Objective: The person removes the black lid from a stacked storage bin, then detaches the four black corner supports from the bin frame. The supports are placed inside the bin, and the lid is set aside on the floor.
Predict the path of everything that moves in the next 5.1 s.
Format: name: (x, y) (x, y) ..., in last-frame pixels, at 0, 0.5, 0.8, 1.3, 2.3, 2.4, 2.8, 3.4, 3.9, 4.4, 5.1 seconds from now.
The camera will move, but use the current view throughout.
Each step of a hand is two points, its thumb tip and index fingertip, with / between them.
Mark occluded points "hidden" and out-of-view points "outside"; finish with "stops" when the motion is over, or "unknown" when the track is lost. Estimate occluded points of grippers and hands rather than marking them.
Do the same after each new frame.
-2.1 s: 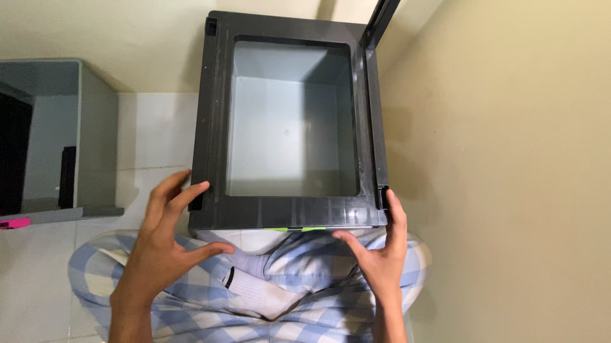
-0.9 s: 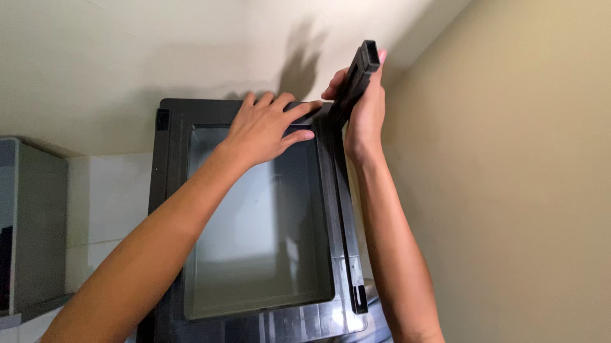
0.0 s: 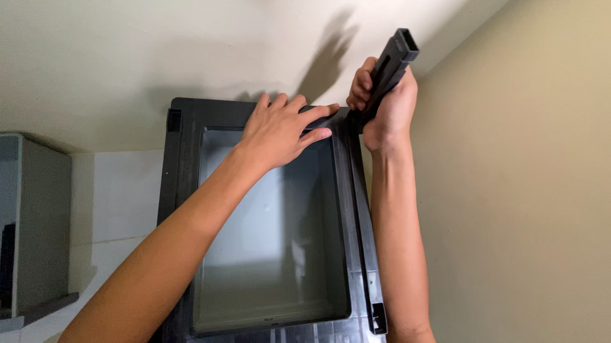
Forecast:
black plastic corner support: (384, 76) (401, 73) (405, 84) (403, 114) (363, 286) (350, 327) outside outside outside outside outside
left hand: (329, 133)/(334, 109) (327, 129)/(333, 103) (326, 130)/(331, 104) (318, 128)/(325, 103) (324, 276)/(315, 185) (321, 334)/(312, 219) outside/(229, 330) outside outside outside outside/(123, 339)
right hand: (398, 57)/(374, 90) (427, 47)/(385, 83) (444, 51)/(384, 83) (458, 66)/(376, 94) (378, 195)/(337, 188) (371, 214)/(326, 209) (291, 308)/(245, 327) outside outside outside/(172, 342) outside/(132, 342)

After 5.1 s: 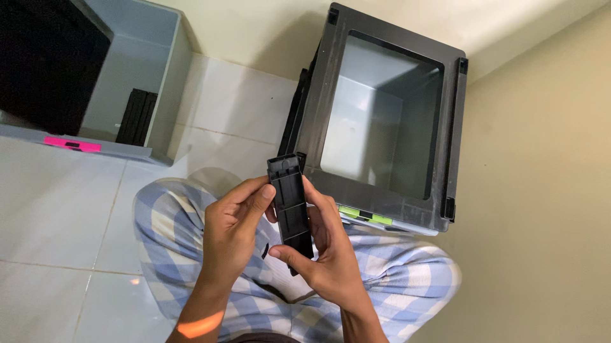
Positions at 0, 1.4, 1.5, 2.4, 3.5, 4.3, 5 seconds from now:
black plastic corner support: (291, 212) (38, 88) (43, 85) (99, 109) (85, 118) stops
left hand: (270, 189)/(281, 179) (58, 103)/(31, 81) (60, 100)/(34, 79) (107, 117)/(85, 104) (58, 85)/(56, 78) (243, 178)/(240, 158) (304, 187)/(283, 138)
right hand: (267, 253)/(299, 180) (123, 126)/(121, 106) (120, 124)/(116, 103) (122, 122)/(118, 104) (115, 116)/(111, 94) (268, 205)/(266, 174) (425, 211)/(456, 190)

